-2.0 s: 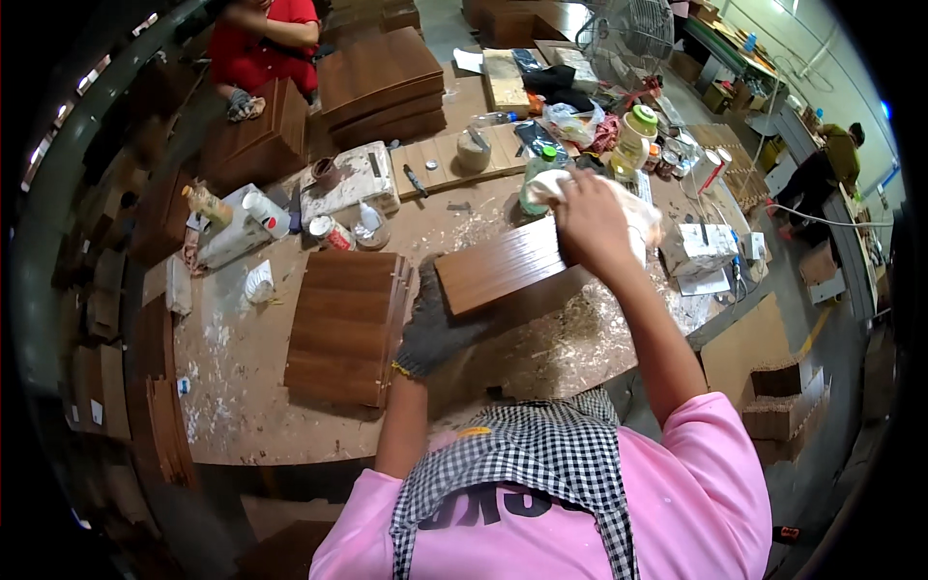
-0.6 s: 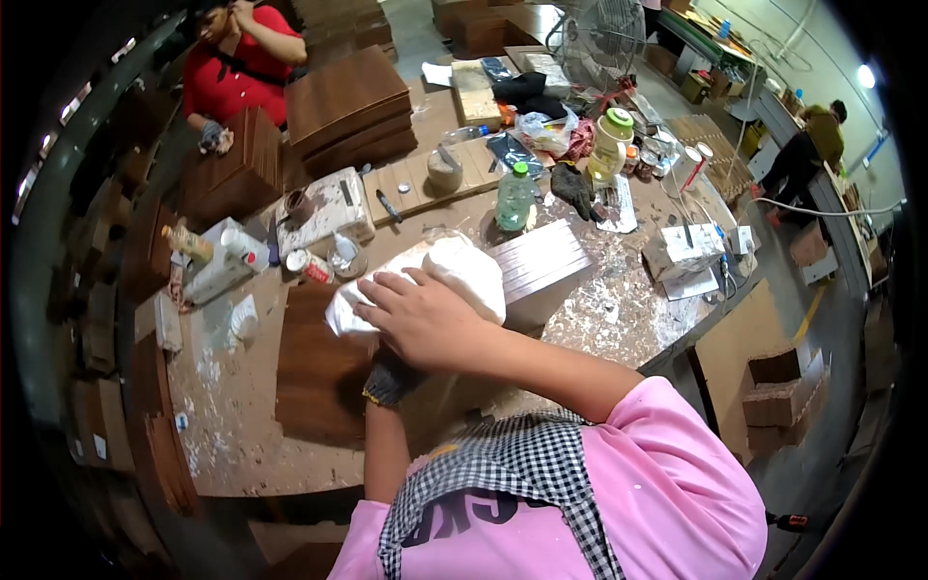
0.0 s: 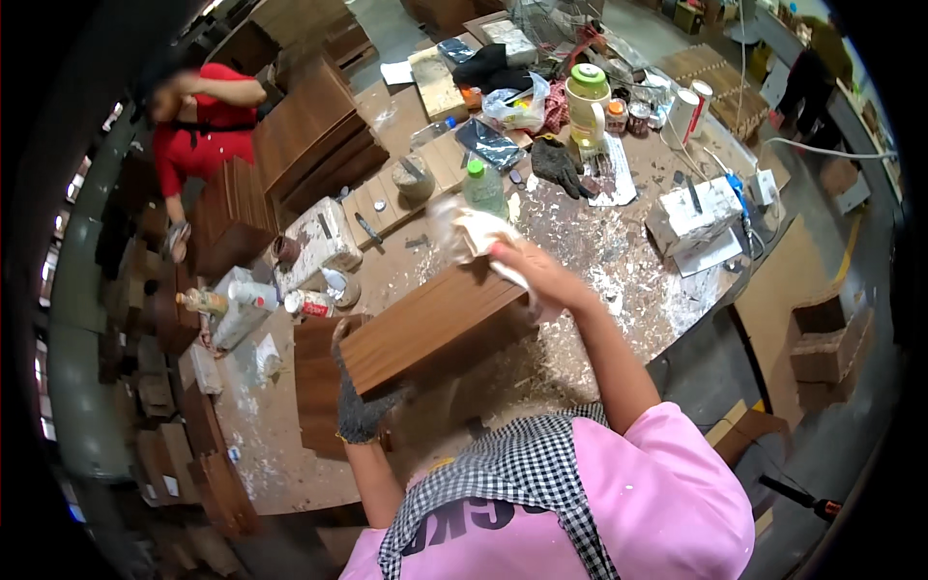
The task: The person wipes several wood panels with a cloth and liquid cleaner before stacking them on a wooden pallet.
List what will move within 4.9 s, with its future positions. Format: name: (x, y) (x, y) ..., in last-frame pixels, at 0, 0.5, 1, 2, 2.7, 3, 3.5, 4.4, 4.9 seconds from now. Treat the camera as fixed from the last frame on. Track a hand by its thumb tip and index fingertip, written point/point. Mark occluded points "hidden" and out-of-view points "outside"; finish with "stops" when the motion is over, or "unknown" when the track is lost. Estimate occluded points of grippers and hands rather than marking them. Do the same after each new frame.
stack of brown wood panels: (439, 328) (427, 328) (415, 336) (430, 323) (440, 311) (449, 331) (464, 319) (441, 348) (439, 331)
white cloth: (490, 246) (540, 141) (481, 132) (552, 228) (401, 208) (382, 327) (380, 333) (412, 322) (430, 279)
clear green plastic bottle with green cap: (483, 191) (483, 191) (501, 191) (535, 186) (484, 232) (445, 268) stops
left hand: (419, 382)/(351, 322) (378, 393)/(332, 356) (352, 383)/(320, 355) (401, 384)/(350, 344) (424, 358)/(368, 313) (401, 337)/(368, 305) (417, 334)/(383, 308) (442, 353)/(397, 313) (451, 366)/(418, 340)
right hand: (507, 231)/(492, 241) (505, 131)/(521, 122) (451, 140)/(464, 123) (567, 172)/(548, 177) (375, 194)/(379, 176) (367, 354)/(353, 338) (357, 347)/(344, 332) (422, 337)/(386, 294) (455, 323)/(409, 275)

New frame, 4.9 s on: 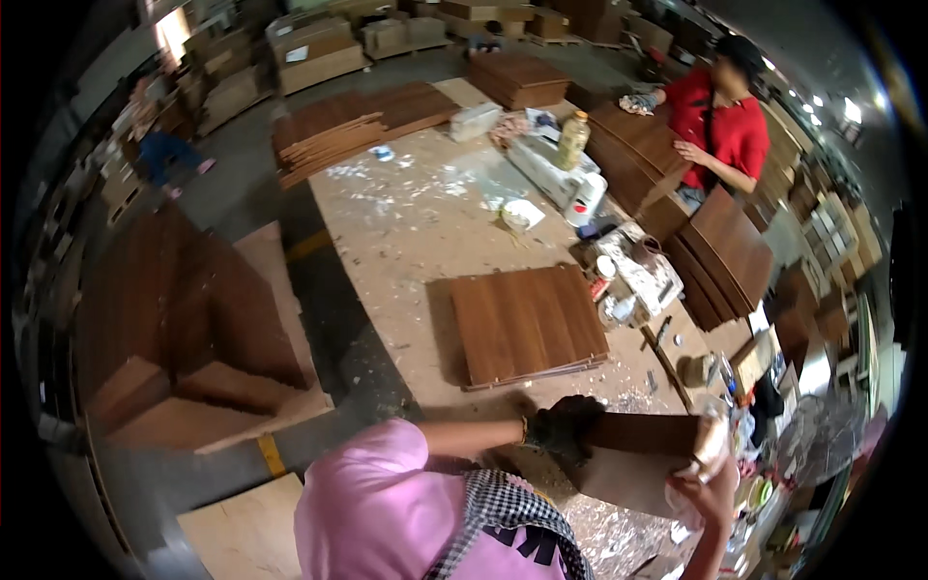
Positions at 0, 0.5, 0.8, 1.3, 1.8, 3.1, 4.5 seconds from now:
stack of brown wood panels: (635, 455) (610, 461) (607, 471) (592, 449) (593, 452) (602, 463) (600, 467)
white cloth: (702, 464) (669, 492) (668, 504) (660, 515) (700, 499) (603, 433) (574, 395)
left hand: (582, 455)/(597, 417) (563, 444)/(610, 404) (561, 453)/(605, 414) (537, 449)/(558, 374) (544, 440)/(569, 376) (543, 427)/(551, 380) (553, 414)/(567, 375)
right hand: (670, 486)/(699, 443) (638, 483)/(661, 465) (636, 484)/(658, 469) (643, 487)/(661, 475) (657, 494)/(679, 476) (571, 420)/(586, 403) (548, 368)/(553, 358)

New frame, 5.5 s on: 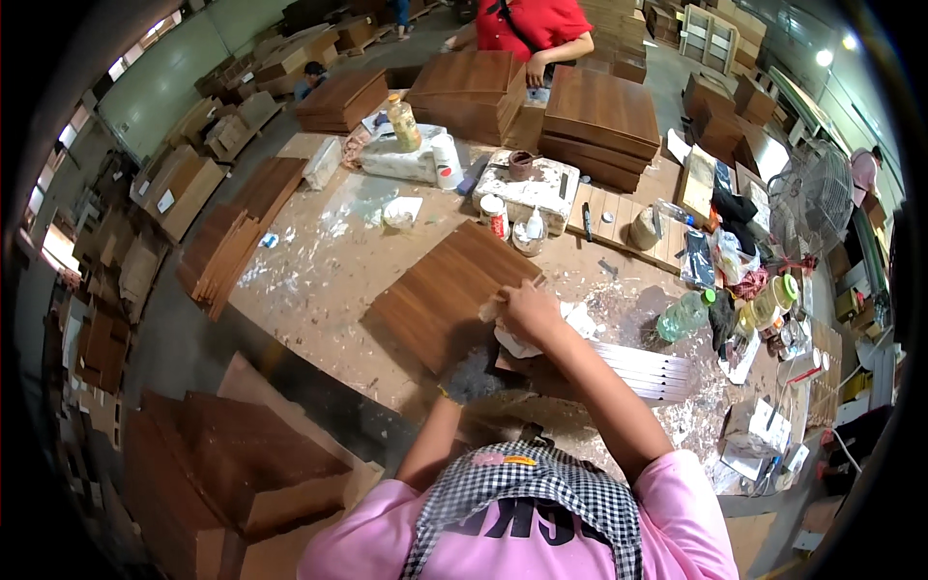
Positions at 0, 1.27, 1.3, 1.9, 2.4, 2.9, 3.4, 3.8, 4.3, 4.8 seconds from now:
stack of brown wood panels: (606, 374) (568, 362) (562, 358) (565, 361) (586, 364) (554, 367) (595, 368) (574, 363) (586, 362) (596, 358)
white cloth: (539, 323) (665, 366) (660, 364) (642, 357) (684, 350) (631, 373) (538, 361) (664, 355) (510, 323) (683, 381)
left hand: (523, 377)/(509, 323) (505, 376)/(493, 328) (503, 375)/(491, 329) (514, 383)/(502, 323) (527, 387)/(511, 320) (514, 378)/(503, 325) (480, 355)/(473, 320) (510, 373)/(497, 313) (491, 346)/(475, 307) (530, 372)/(508, 306)
right hand: (501, 318)/(502, 306) (671, 364)/(677, 343) (651, 364)/(663, 342) (621, 348)/(625, 341) (690, 345)/(690, 331) (595, 394)/(616, 355) (510, 371)/(520, 338) (679, 359)/(673, 352) (460, 343)/(467, 327) (682, 365)/(679, 356)

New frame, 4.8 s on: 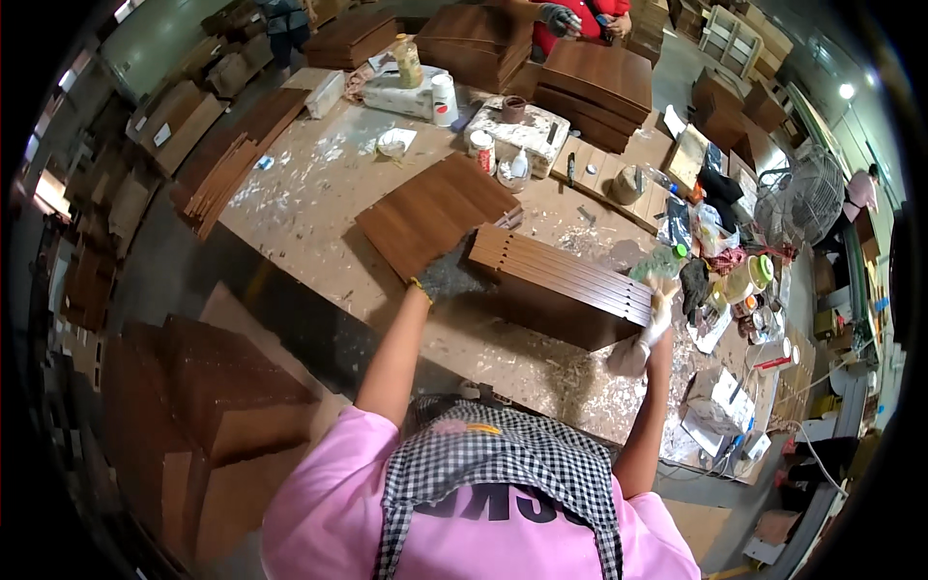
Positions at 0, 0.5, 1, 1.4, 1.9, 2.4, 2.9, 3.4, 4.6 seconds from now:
stack of brown wood panels: (563, 287) (551, 291) (544, 300) (496, 383) (282, 390) (208, 355) (158, 304) (149, 325) (159, 355)
white cloth: (648, 331) (631, 372) (633, 381) stops
left hand: (496, 290)/(482, 226) (485, 297)/(470, 233) (469, 291)/(458, 238) (437, 300)/(434, 284) (256, 372)/(262, 357) (213, 383)/(222, 374) (159, 353)/(171, 357) (158, 372)/(173, 367) (198, 331)/(201, 328)
right hand: (647, 310)/(645, 304) (608, 350)/(645, 317) (586, 339)/(594, 322) (592, 344)/(585, 320) (367, 327)/(378, 302) (241, 300)/(262, 286) (171, 257)/(185, 258) (151, 286)/(164, 283) (160, 336)/(169, 322)

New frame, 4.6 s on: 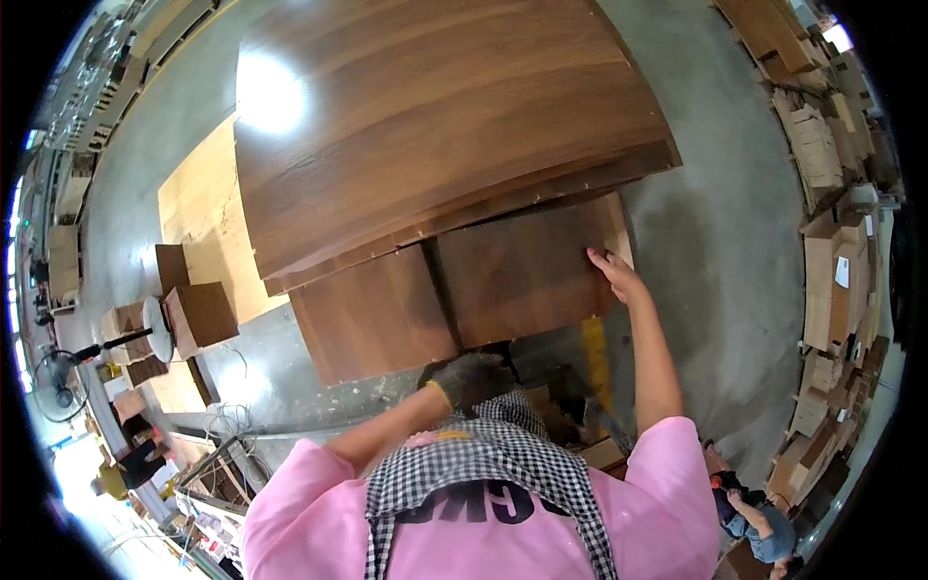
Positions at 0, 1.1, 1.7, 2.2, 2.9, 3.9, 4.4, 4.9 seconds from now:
left hand: (497, 373)/(503, 370) (485, 356)/(487, 348) (362, 389)/(362, 380) (354, 450)/(352, 442) (329, 303)/(334, 296) (280, 478)/(280, 467) (293, 536)/(294, 534) (331, 567)/(341, 572)
right hand: (585, 253)/(609, 255) (601, 312)/(574, 287) (631, 261)/(622, 254) (635, 276)/(622, 268) (625, 202)/(608, 207) (364, 378)/(376, 353) (290, 417)/(295, 403) (237, 428)/(237, 420)

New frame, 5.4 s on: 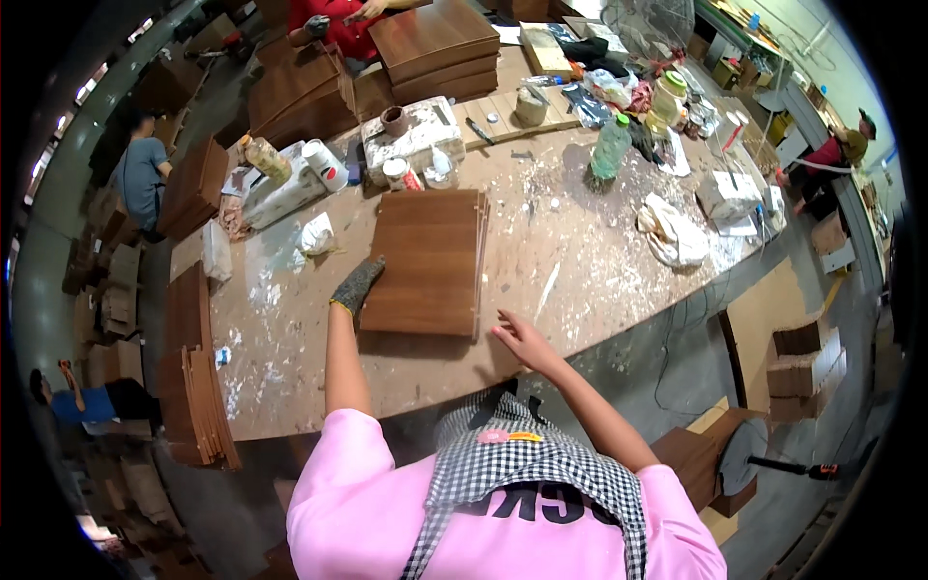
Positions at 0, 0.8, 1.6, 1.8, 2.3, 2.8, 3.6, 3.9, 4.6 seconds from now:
stack of brown wood panels: (425, 264) (496, 278) stops
white cloth: (673, 232) (673, 232) (673, 150) (641, 122) (664, 115) (674, 196) (619, 150) (552, 221) (564, 217)
clear green plastic bottle with green cap: (609, 149) (609, 149) (609, 149) (609, 149) (624, 140) (686, 169) (629, 169) stops
left hand: (378, 266)/(377, 258) (461, 283)/(443, 283) (446, 295)/(421, 301) (448, 282)/(422, 289) (435, 293)/(415, 298) (446, 286)/(432, 294) (514, 203)/(497, 184) (517, 204)/(506, 208) (513, 208)/(505, 211)
right hand: (495, 329)/(500, 314) (533, 250)/(539, 246) (671, 166)/(674, 157) (636, 135)/(632, 121) (657, 115)/(663, 109) (677, 189)/(662, 186) (611, 160)/(621, 142) (543, 217)/(538, 203) (565, 201)/(563, 203)

